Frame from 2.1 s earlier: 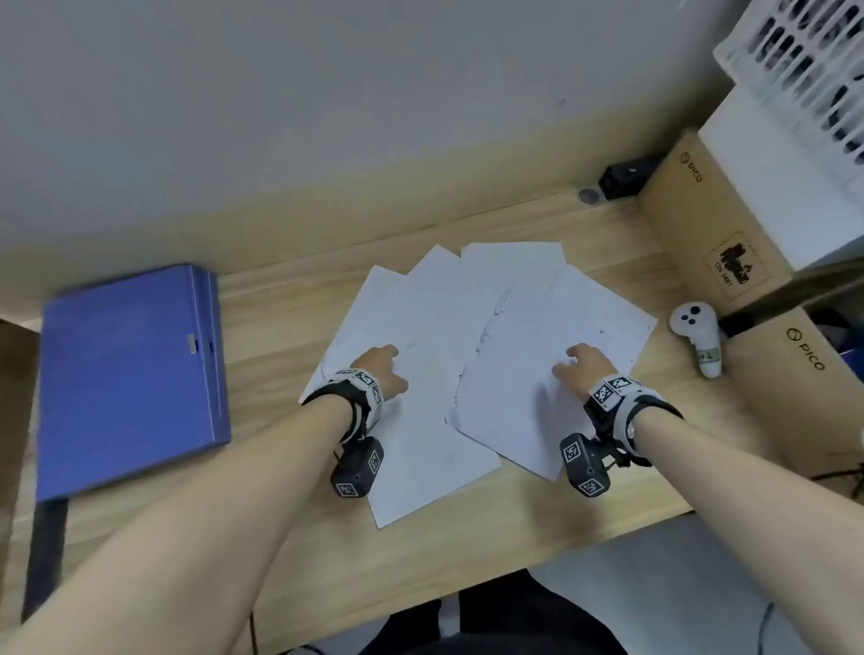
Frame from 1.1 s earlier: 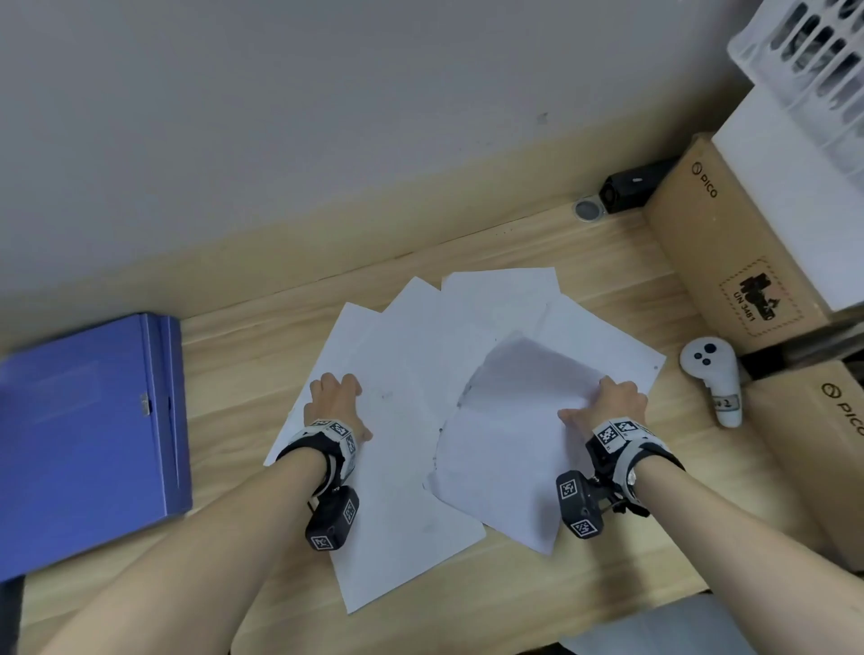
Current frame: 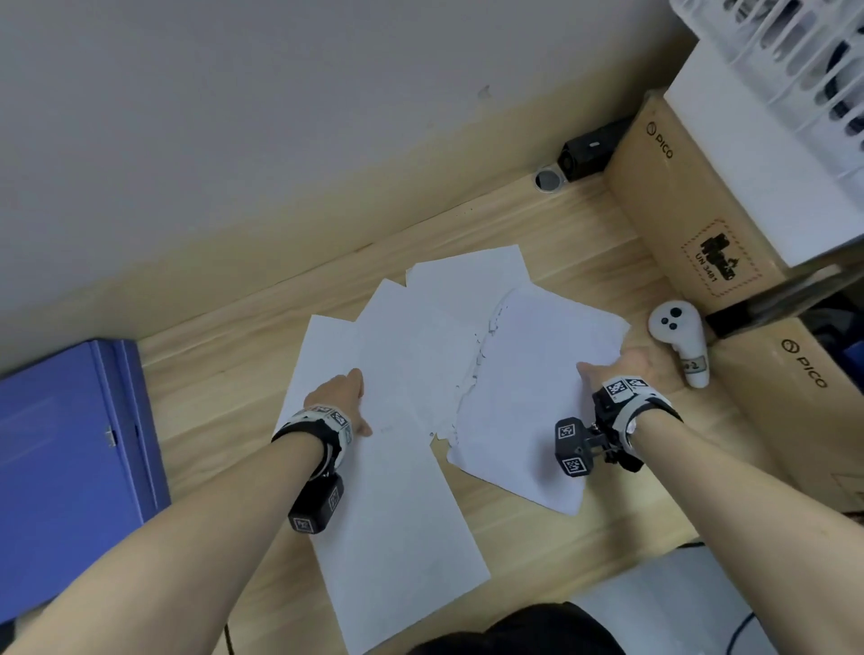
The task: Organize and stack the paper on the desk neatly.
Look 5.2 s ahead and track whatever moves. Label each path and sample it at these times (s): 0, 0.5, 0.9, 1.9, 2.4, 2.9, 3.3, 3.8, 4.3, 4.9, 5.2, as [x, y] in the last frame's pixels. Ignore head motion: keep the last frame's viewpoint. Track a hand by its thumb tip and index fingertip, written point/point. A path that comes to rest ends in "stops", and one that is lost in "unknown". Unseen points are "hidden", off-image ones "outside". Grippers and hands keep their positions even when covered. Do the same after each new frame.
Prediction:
stack of white paper sheets: [452, 405] [459, 409] [459, 404] [383, 394] [346, 440] [352, 450] [384, 415] [393, 415] [417, 423] [414, 419] [408, 439]
left hand: [369, 433]/[358, 402] [376, 364]/[382, 359] [368, 384]/[326, 362] [235, 395]/[235, 419] [73, 475]/[75, 504] [216, 470]/[226, 461] [369, 485]/[377, 481] [371, 498]/[345, 447] [396, 485]/[391, 435] [345, 428]/[349, 427] [329, 419]/[342, 410]
right hand: [577, 366]/[608, 376] [587, 381]/[604, 368] [578, 370]/[584, 374] [508, 286]/[526, 306] [375, 476]/[355, 473] [412, 453]/[407, 442] [517, 392]/[519, 381] [521, 377]/[534, 376] [490, 335]/[487, 332] [470, 438]/[459, 436] [440, 421]/[440, 393]

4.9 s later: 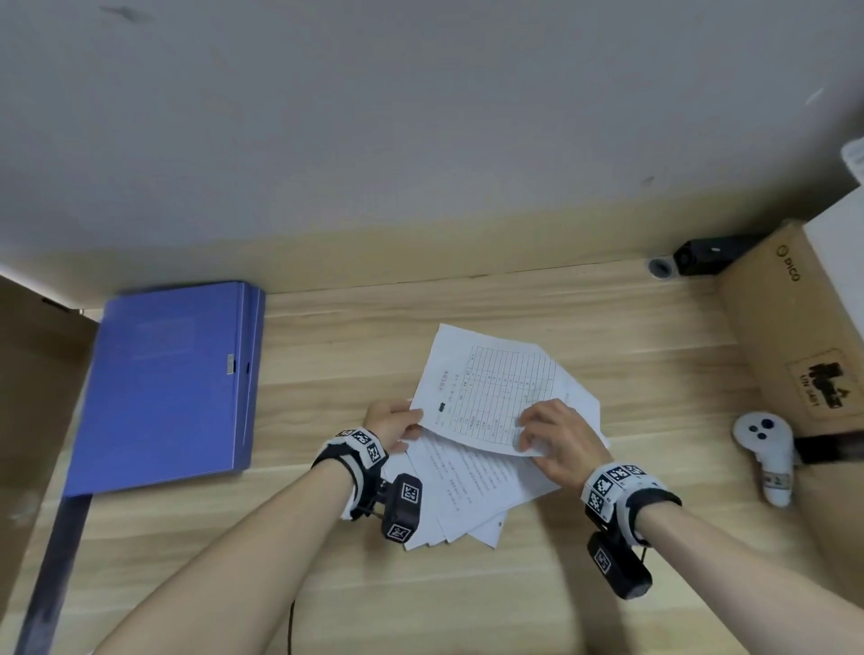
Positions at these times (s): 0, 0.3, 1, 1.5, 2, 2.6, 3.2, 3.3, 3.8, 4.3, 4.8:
stack of white paper sheets: [486, 425] [479, 440] [490, 444] [491, 444] [491, 453] [488, 412] [461, 417] [464, 419] [462, 421] [457, 429] [432, 351]
left hand: [420, 413]/[420, 414] [410, 399]/[424, 395] [423, 365]/[439, 362] [443, 378]/[428, 369] [448, 387]/[436, 379] [405, 282]/[396, 293] [477, 434]/[470, 434] [481, 444]/[474, 445] [475, 430]/[478, 398] [442, 382]/[433, 385] [386, 331]/[380, 324]
right hand: [534, 459]/[527, 454] [518, 433]/[519, 409] [551, 391]/[556, 389] [552, 427]/[575, 399] [556, 436]/[572, 433] [552, 417]/[561, 410] [538, 419]/[537, 417] [540, 404]/[540, 417] [534, 434]/[532, 416] [512, 386]/[516, 366] [484, 349]/[492, 323]

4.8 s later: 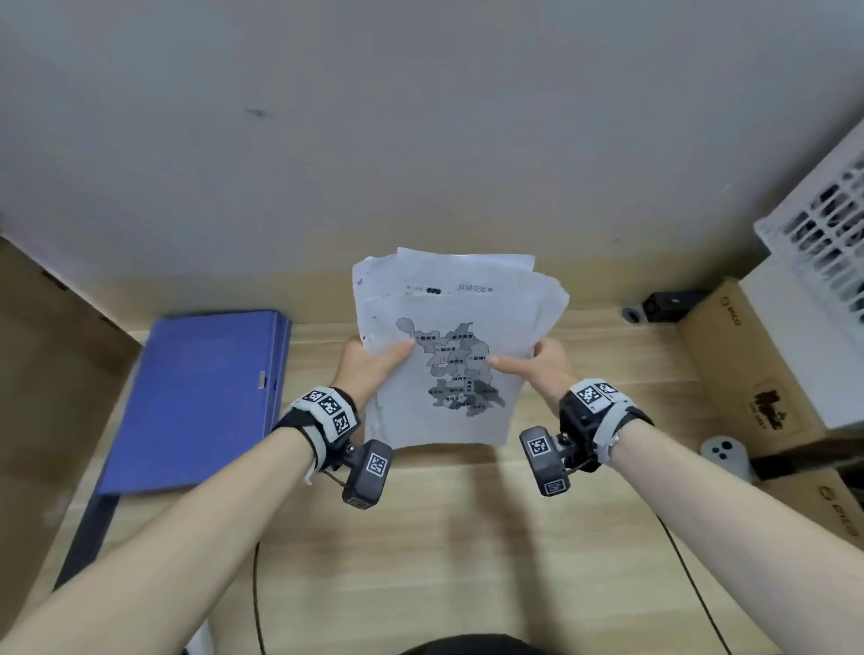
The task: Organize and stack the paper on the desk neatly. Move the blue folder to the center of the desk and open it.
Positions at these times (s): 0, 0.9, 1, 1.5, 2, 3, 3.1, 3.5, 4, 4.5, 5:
stack of white paper sheets: [452, 354] [470, 377] [470, 380] [495, 405] [521, 456] [524, 450] stops
blue folder: [196, 398] [196, 398] [196, 398] [196, 398] [196, 398] [196, 398] [205, 392] [215, 391] [307, 406] [365, 433] [363, 435]
left hand: [414, 342]/[409, 336] [437, 375]/[434, 354] [440, 376]/[436, 358] [453, 399]/[450, 387] [472, 452]/[479, 453] [199, 421]/[195, 404] [175, 431]/[154, 414] [169, 424]/[136, 417] [264, 432]/[228, 418] [322, 466]/[289, 446] [401, 464]/[391, 433]
right hand: [490, 359]/[496, 340] [496, 377]/[502, 353] [496, 381]/[504, 362] [522, 377]/[530, 374] [549, 425]/[553, 415] [317, 407]/[317, 398] [291, 407]/[292, 400] [270, 423]/[275, 411] [359, 448]/[361, 428] [419, 472]/[416, 454] [452, 456]/[440, 458]

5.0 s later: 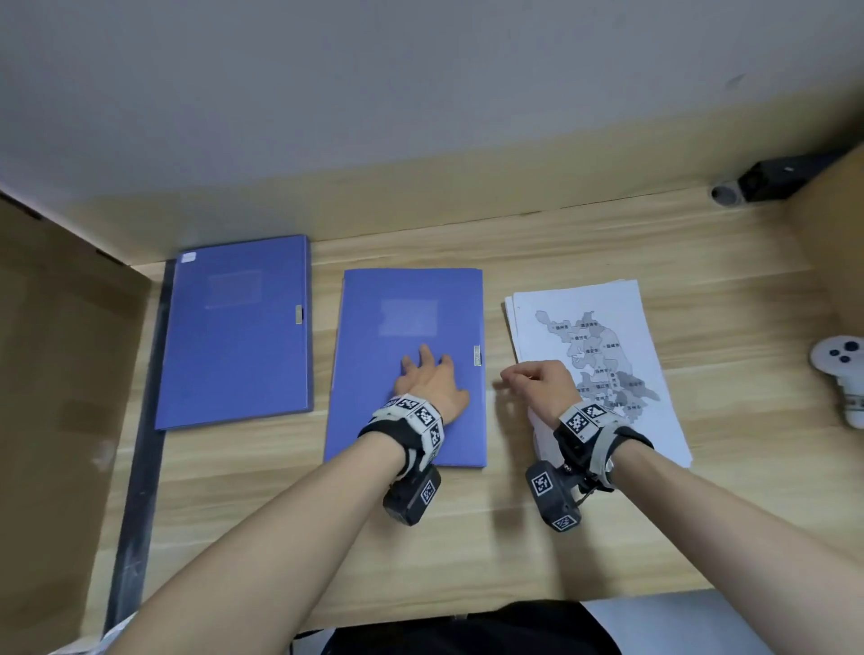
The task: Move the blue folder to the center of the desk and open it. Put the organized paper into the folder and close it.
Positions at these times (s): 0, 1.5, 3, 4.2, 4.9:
stack of white paper sheets: [597, 367] [597, 367] [597, 367] [601, 307] [509, 315]
blue folder: [409, 362] [421, 365] [383, 373] stops
left hand: [456, 391]/[440, 358] [411, 344]/[400, 310] [393, 370]/[408, 357] [535, 330]/[502, 309] [467, 335]/[463, 308]
right hand: [514, 379]/[502, 382] [463, 410]/[442, 386] [527, 364]/[515, 354] [650, 311]/[661, 295] [542, 322]/[546, 290]

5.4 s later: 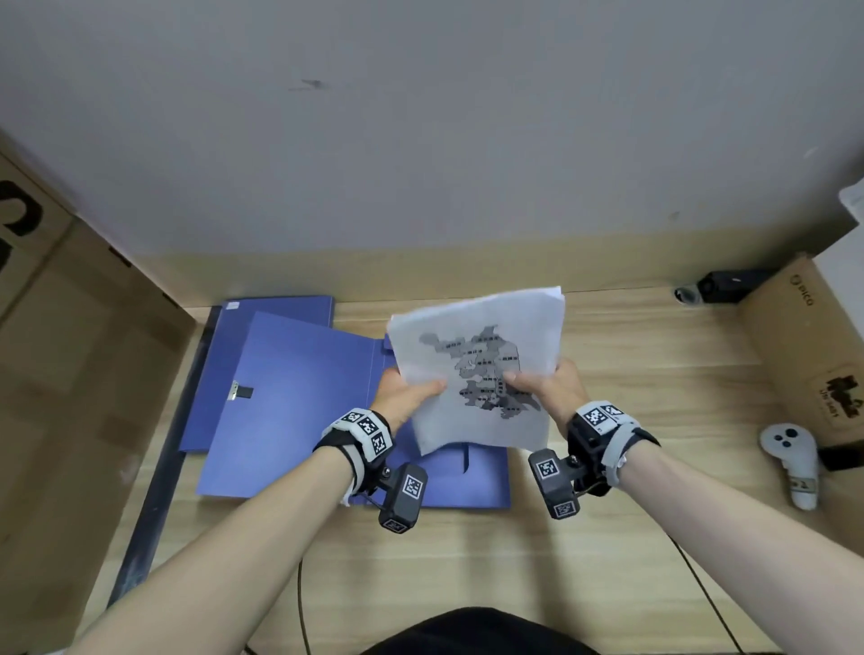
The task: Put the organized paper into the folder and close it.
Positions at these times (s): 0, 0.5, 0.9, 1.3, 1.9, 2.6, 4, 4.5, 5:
stack of white paper sheets: [479, 370] [401, 372] [343, 390] [349, 414] [338, 412] [370, 405] [430, 408] stops
left hand: [445, 385]/[438, 370] [369, 388]/[369, 388] [308, 395]/[309, 402] [313, 431]/[304, 431] [292, 433]/[291, 431] [342, 418]/[330, 415] [395, 414]/[397, 403] [412, 419]/[412, 415] [409, 381]/[407, 368]
right hand: [506, 380]/[511, 370] [459, 380]/[470, 366] [464, 409]/[476, 376] [469, 409]/[477, 375] [471, 411]/[474, 377] [472, 410]/[473, 377] [474, 411]/[470, 380] stops

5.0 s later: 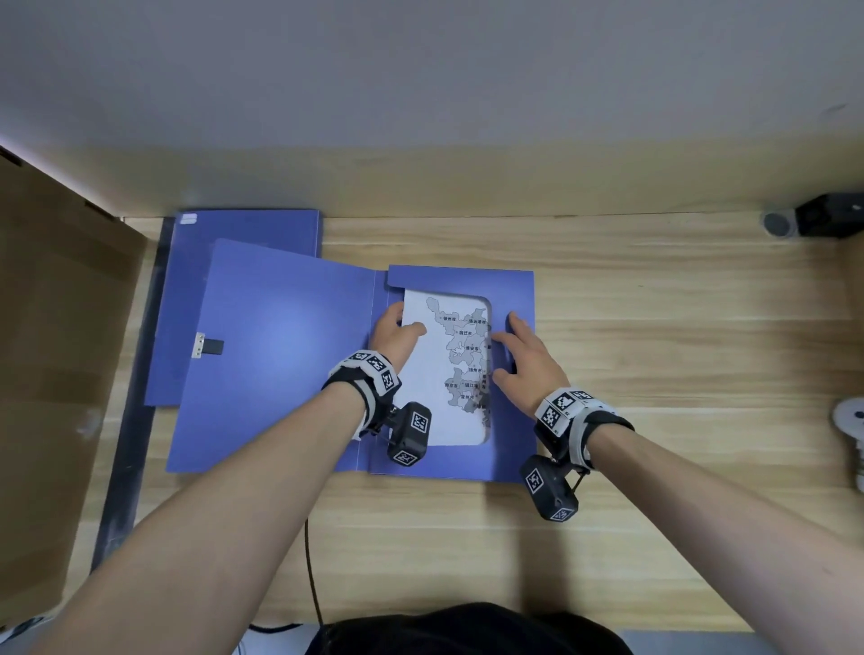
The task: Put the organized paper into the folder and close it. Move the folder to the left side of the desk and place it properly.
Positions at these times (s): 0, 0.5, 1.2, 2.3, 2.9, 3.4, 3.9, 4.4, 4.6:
stack of white paper sheets: [450, 367] [448, 371] [472, 393] [498, 390] [498, 390] hidden hidden hidden hidden
blue folder: [394, 367] [393, 372] [411, 383] [408, 402] [486, 398] [489, 385] [486, 381] [466, 379] [416, 365]
left hand: [420, 331]/[418, 312] [405, 415]/[400, 419] [440, 433]/[426, 440] [280, 386]/[279, 366] [517, 366]/[472, 339] [430, 400]/[413, 386] [433, 392]/[414, 381] [416, 379]/[400, 362] [367, 372]/[351, 354]
right hand: [501, 371]/[493, 336] [499, 374]/[494, 335] [515, 436]/[543, 373] [524, 436]/[532, 402] [560, 404]/[552, 406] [556, 413]/[580, 439] [544, 406]/[576, 391] [528, 403]/[545, 393] [490, 382]/[505, 362]

